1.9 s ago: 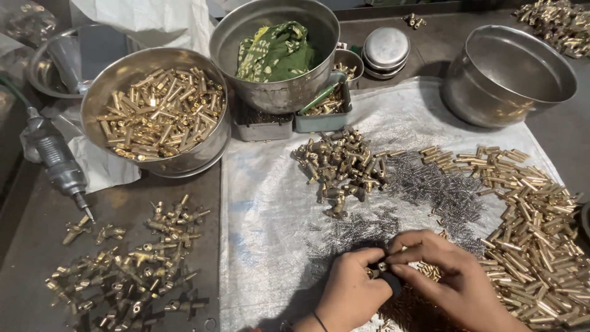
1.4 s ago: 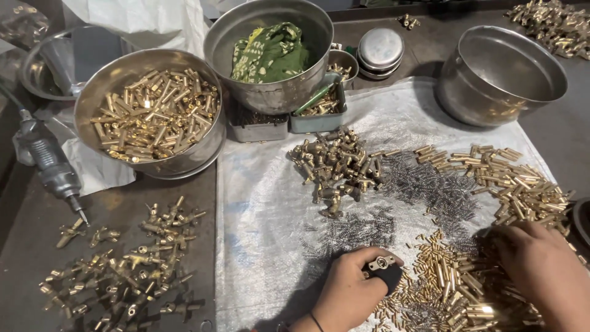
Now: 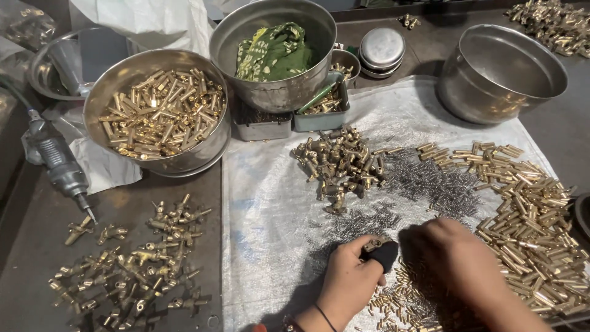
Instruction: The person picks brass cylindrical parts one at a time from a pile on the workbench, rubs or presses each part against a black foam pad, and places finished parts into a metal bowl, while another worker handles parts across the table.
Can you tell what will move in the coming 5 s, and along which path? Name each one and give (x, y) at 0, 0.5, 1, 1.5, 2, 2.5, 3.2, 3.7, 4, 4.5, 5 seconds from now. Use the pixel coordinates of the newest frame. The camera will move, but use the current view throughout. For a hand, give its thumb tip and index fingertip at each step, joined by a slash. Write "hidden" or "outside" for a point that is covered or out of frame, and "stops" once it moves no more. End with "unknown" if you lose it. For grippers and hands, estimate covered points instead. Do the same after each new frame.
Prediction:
brass valve body: (374, 244) (371, 248) (378, 252) (394, 269) (397, 273) (400, 274) (378, 271) (364, 269) (365, 270) (367, 281) (319, 275)
left hand: (381, 260)/(389, 243) (385, 258)/(388, 248) (392, 260)/(394, 251) (396, 285)/(407, 266) (396, 290)/(406, 274) (397, 294)/(407, 287) (382, 252)/(392, 262) (364, 239)/(382, 262) (362, 236)/(383, 263) (367, 249)/(382, 262) (306, 263)/(313, 255)
right hand: (428, 251)/(421, 229) (436, 243)/(442, 229) (437, 280)/(440, 261) (429, 264)/(425, 249) (420, 261)/(414, 253) (419, 261)/(417, 249) (428, 248)/(422, 231) (403, 271)/(390, 252) (404, 271)/(400, 254) (394, 277)/(394, 257) (402, 315)/(405, 303)

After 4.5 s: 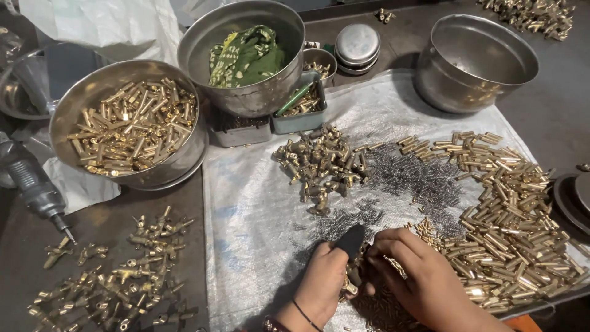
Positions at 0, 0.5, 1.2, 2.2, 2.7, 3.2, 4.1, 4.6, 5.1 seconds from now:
brass valve body: (354, 275) (309, 273) hidden hidden hidden hidden hidden hidden hidden
brass valve body: hidden hidden hidden (328, 235) (348, 251) (354, 257) (334, 242) (343, 249) (350, 259)
left hand: (352, 243)/(368, 255) (295, 263)/(302, 253) (321, 225)/(317, 201) (343, 240)/(345, 232) (354, 263)/(358, 247) (359, 270)/(360, 250) (345, 256)/(350, 233) (353, 261)/(352, 246) (353, 272)/(352, 260)
right hand: (379, 268)/(377, 249) (390, 305)/(392, 293) (391, 237)/(385, 220) (411, 215)/(410, 204) (388, 255)/(390, 238) (380, 254)/(373, 237) (384, 215)/(381, 205) (369, 231)/(359, 213) (365, 255)/(364, 244)

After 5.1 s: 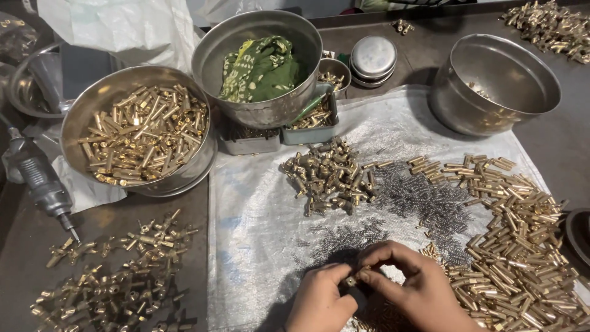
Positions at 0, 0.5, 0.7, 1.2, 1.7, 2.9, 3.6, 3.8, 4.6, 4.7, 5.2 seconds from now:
brass valve body: (352, 279) (350, 284) (349, 286) (347, 291) (347, 288) hidden hidden hidden hidden hidden hidden
brass valve body: hidden hidden hidden hidden hidden (357, 296) (352, 286) (350, 282) (351, 277) (352, 275) (342, 270)
left hand: (355, 293)/(354, 280) (356, 279)/(357, 286) (353, 273)/(364, 287) (349, 259)/(360, 299) (341, 258)/(353, 282) (362, 308)/(372, 294) (369, 294)/(377, 292) (344, 254)/(354, 281) (366, 294)/(368, 286) (355, 299)/(370, 278) (353, 285)/(368, 274)
right hand: (368, 278)/(367, 265) (369, 294)/(363, 275) (428, 238)/(422, 224) (408, 243)/(411, 230) (364, 290)/(363, 279) (326, 224)/(322, 213) (414, 218)/(409, 197) (444, 244)/(441, 229) (398, 271)/(390, 246) (392, 281)/(382, 258) (383, 287)/(381, 269)

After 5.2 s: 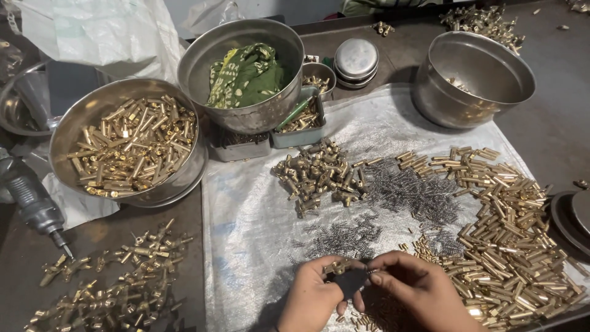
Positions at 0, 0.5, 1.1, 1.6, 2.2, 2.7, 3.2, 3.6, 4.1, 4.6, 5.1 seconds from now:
brass valve body: (337, 267) (334, 265) (348, 286) (358, 297) (359, 291) (361, 295) (360, 300) (341, 287) (341, 282) (338, 287) hidden
left hand: (350, 282)/(363, 270) (352, 269)/(362, 272) (356, 297)/(353, 275) (360, 322)/(371, 310) (365, 312)/(376, 299) (367, 313)/(375, 304) (378, 319)/(385, 308) (346, 263)/(357, 293) (339, 254)/(354, 282) (329, 257)/(340, 270) (338, 260)/(350, 275)
right hand: (379, 281)/(376, 264) (380, 273)/(373, 266) (382, 291)/(368, 271) (479, 212)/(477, 198) (388, 284)/(384, 268) (375, 284)/(366, 285) (367, 292)/(368, 292) (425, 239)/(417, 224) (415, 249)/(403, 226) (353, 284)/(353, 272) (353, 237)/(355, 227)

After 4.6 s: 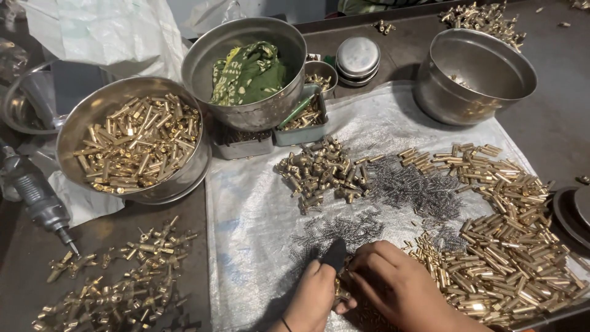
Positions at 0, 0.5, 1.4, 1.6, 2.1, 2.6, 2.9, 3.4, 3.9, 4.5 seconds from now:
brass valve body: hidden hidden (330, 257) (336, 256) (335, 261) (341, 264) (348, 273) (347, 267) (346, 270) (359, 279)
left hand: (333, 254)/(345, 267) (343, 257)/(355, 272) (350, 258)/(349, 251) (357, 259)/(356, 265) (356, 269)/(353, 255) (351, 275)/(357, 253) (353, 280)/(357, 260) (365, 277)/(361, 270) (360, 275)/(357, 271) (371, 289)/(370, 277)
right hand: (358, 280)/(358, 268) (358, 234)/(360, 224) (357, 226)/(348, 218) (353, 223)/(351, 215) (365, 261)/(358, 252) (376, 258)/(370, 244) (368, 270)/(364, 256) (414, 216)/(409, 202) (421, 217)/(417, 201) (377, 270)/(371, 262)

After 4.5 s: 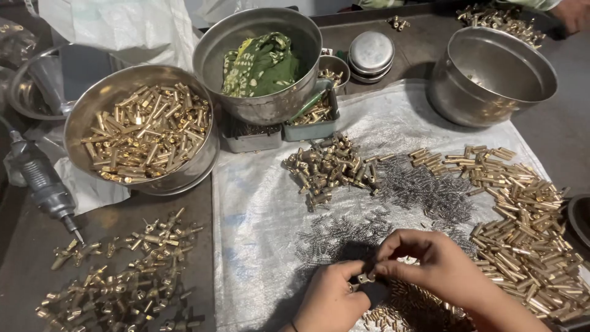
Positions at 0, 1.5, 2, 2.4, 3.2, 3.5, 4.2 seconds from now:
brass valve body: (365, 278) (336, 278) (342, 287) hidden hidden hidden hidden
left hand: (377, 289)/(376, 276) (332, 238)/(346, 259) (343, 249)/(354, 264) (351, 247)/(357, 251) (362, 258)/(366, 248) (359, 261)/(357, 245) (366, 264)/(368, 247)
right hand: (384, 270)/(378, 261) (363, 274)/(360, 261) (357, 275)/(362, 267) (381, 188)/(384, 174) (367, 199)/(358, 190) (367, 201)/(361, 192) (365, 193)/(366, 186)

